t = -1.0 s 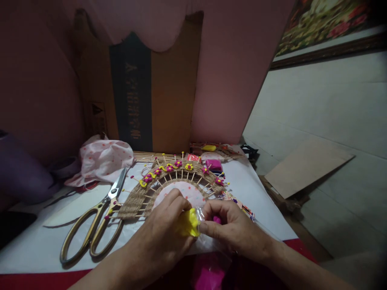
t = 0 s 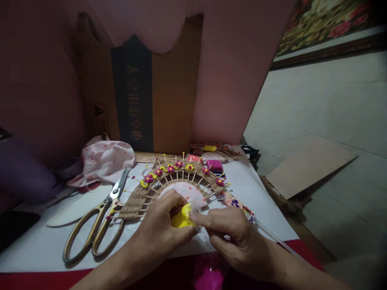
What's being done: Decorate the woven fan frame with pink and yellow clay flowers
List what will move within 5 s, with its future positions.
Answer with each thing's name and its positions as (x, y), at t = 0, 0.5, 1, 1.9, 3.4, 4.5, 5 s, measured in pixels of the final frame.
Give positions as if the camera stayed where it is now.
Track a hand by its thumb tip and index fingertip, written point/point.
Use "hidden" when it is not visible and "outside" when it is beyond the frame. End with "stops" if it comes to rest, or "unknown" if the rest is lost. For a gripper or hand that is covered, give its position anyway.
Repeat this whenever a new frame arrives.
plastic bag of yellow clay: (183, 217) (182, 214) (185, 216) (191, 224) (177, 243) stops
left hand: (193, 221)/(188, 217) (187, 217)/(186, 215) (188, 220)/(187, 218) (195, 209)/(189, 214) (184, 189)/(181, 194) (186, 168)/(190, 171) (190, 167)/(190, 170)
right hand: (213, 233)/(188, 225) (212, 233)/(187, 222) (212, 230)/(193, 222) (207, 214)/(206, 227) (203, 232)/(197, 232) unknown

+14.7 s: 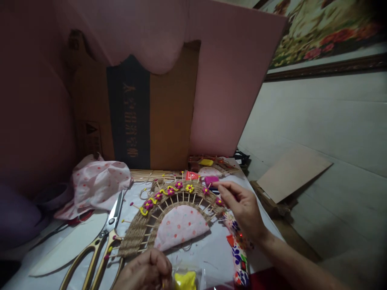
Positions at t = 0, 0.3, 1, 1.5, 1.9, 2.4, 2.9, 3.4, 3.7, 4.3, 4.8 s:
small lump of pink clay: hidden hidden hidden hidden hidden (238, 197) (233, 203) (227, 208) (231, 208) (195, 229) (204, 254)
right hand: (218, 188)/(211, 186) (210, 257)/(199, 252) (218, 279)/(203, 267) (249, 205)/(241, 194) unknown

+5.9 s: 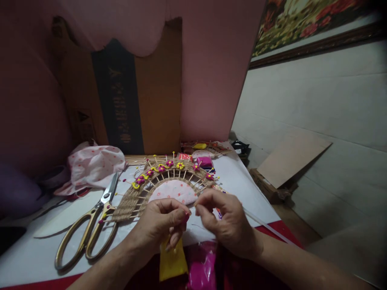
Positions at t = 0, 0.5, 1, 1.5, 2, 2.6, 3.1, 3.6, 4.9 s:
plastic bag of yellow clay: (173, 258) (173, 258) (173, 258) (173, 258) (173, 254) (179, 241) (183, 242) (183, 245) (188, 229)
left hand: (188, 210)/(188, 215) (188, 211)/(190, 210) (185, 207)/(188, 207) (169, 197)/(172, 199) (167, 223)/(170, 226) (179, 211)/(182, 223) (179, 211)/(181, 221) (180, 211)/(181, 223) (180, 219)/(181, 229)
right hand: (200, 205)/(198, 211) (195, 209)/(191, 212) (199, 204)/(189, 210) (192, 207)/(192, 210) (189, 213)/(193, 215) (195, 220)/(187, 225) (198, 223)/(183, 220) (195, 227)/(184, 230) (201, 223)/(187, 218)

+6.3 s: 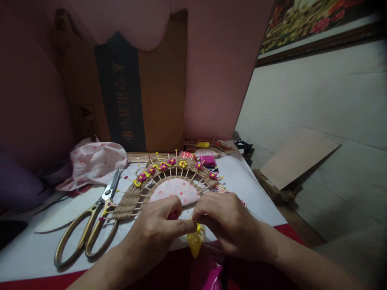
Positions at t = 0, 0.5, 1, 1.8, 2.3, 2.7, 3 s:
plastic bag of yellow clay: (195, 238) (196, 234) (205, 232) (195, 224) (193, 222) (192, 227) (193, 232)
left hand: (187, 220)/(194, 229) (186, 217)/(194, 226) (185, 219)/(196, 229) (183, 209)/(188, 206) (181, 203)/(179, 217) (183, 206)/(185, 216) (188, 212)/(187, 221)
right hand: (201, 226)/(196, 225) (207, 221)/(191, 219) (210, 226)/(198, 229) (191, 217)/(190, 219) (198, 204)/(197, 214) (197, 207)/(194, 215) (197, 211)/(197, 220)

